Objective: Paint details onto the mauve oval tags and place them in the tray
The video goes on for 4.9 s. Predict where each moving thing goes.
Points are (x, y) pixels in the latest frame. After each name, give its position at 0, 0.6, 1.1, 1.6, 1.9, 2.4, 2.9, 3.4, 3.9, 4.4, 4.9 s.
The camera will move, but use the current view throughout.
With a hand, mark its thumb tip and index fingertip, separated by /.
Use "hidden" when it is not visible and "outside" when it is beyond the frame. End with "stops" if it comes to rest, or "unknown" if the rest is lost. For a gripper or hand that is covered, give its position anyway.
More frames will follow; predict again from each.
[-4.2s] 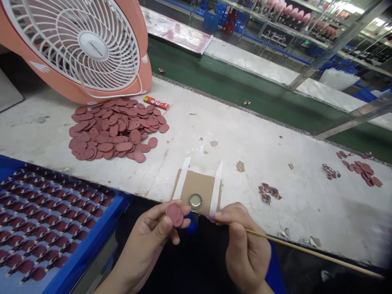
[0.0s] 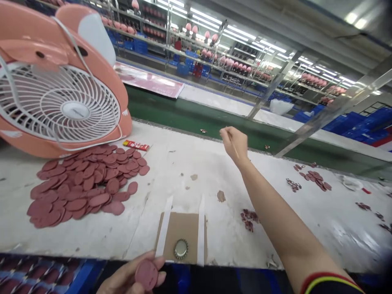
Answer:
wooden applicator stick with purple tip: (235, 150) (239, 179) (249, 252) outside outside outside outside outside outside outside outside
small maroon animal figurine: (203, 131) (200, 162) (193, 235) outside outside outside outside outside outside stops
right hand: (221, 131)/(220, 133) (208, 124)/(211, 124) (197, 235)/(194, 221) outside outside outside outside outside outside outside outside

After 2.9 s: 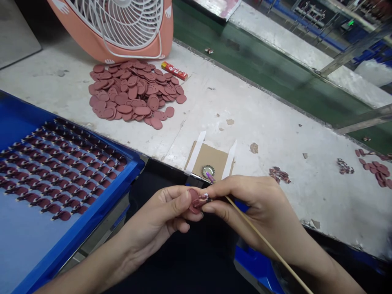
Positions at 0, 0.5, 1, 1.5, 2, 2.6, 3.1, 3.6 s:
wooden applicator stick with purple tip: (258, 234) (257, 231) (252, 228) (252, 227) (251, 227) (231, 200) (219, 199) (223, 196)
mauve oval tag: (194, 201) (193, 199) (190, 195) (190, 195) (190, 195) (187, 205) (188, 206) (190, 196)
small maroon animal figurine: (202, 199) (199, 197) (196, 194) (194, 192) (194, 194) (197, 213) (196, 213) (195, 207)
left hand: (196, 191)/(203, 201) (194, 190)/(199, 199) (194, 189)/(198, 193) (197, 189)/(199, 194) (196, 189)/(200, 194) (194, 219)/(191, 188) (196, 218)/(193, 189) (190, 208)/(181, 173)
right hand: (206, 204)/(199, 201) (205, 201)/(200, 200) (201, 198)/(195, 201) (200, 195)/(195, 197) (200, 198)/(195, 199) (217, 208)/(202, 198) (215, 208)/(196, 198) (214, 201)/(199, 191)

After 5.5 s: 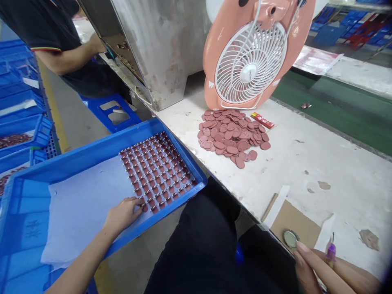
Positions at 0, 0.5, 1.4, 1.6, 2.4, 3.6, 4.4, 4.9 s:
wooden applicator stick with purple tip: hidden (337, 265) outside outside outside hidden outside outside
mauve oval tag: (145, 208) (155, 203) (155, 203) (155, 203) hidden hidden hidden hidden
mauve oval tag: hidden hidden hidden hidden outside (310, 261) (299, 251) (295, 247)
small maroon animal figurine: (141, 204) (153, 200) (153, 200) (153, 200) hidden hidden hidden hidden
left hand: (144, 207)/(143, 205) (136, 193)/(137, 191) (244, 202)/(259, 186) (241, 197)/(254, 204) outside/(298, 284) (316, 265)/(310, 252) (305, 253)/(302, 245) (300, 250)/(296, 239)

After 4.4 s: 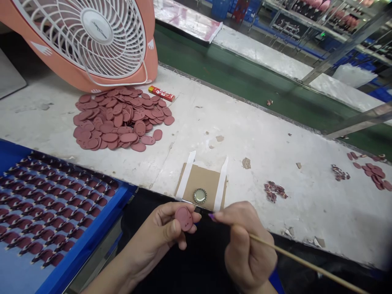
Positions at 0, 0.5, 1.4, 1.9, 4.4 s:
wooden applicator stick with purple tip: (285, 253) (293, 240) (285, 259) (290, 236) (324, 225)
left hand: (182, 221)/(192, 208) (182, 218)/(189, 205) (184, 219)/(190, 206) (183, 215)/(188, 203) (199, 220)/(198, 203)
right hand: (232, 226)/(215, 219) (232, 218)/(216, 213) (228, 230)/(208, 225) (228, 212)/(212, 207) (280, 184)/(273, 179)

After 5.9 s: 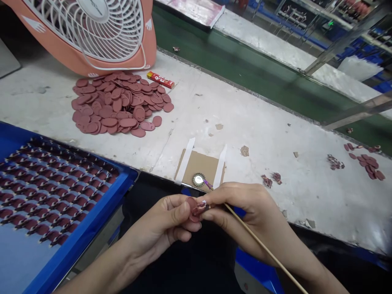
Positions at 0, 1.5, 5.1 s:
wooden applicator stick with purple tip: (255, 238) (238, 236) hidden
mauve oval tag: (193, 209) (188, 207) (52, 258)
small maroon animal figurine: (201, 206) (193, 205) (44, 254)
left hand: (195, 204)/(197, 211) (189, 202)/(190, 205) (47, 251)/(50, 253)
right hand: (204, 214)/(196, 211) (198, 208)/(190, 211) unknown

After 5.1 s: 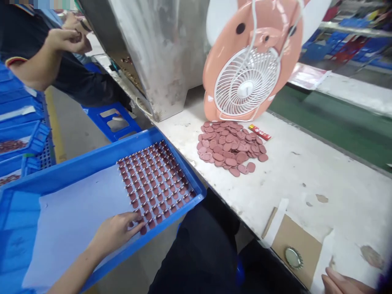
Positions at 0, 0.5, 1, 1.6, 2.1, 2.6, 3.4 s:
mauve oval tag: hidden hidden (273, 189) outside (286, 252) (319, 284) (300, 267)
left hand: (144, 222)/(142, 224) (236, 186)/(235, 160) (271, 186)/(265, 188) outside (291, 250)/(285, 244) outside/(316, 272) (315, 276)/(298, 258)

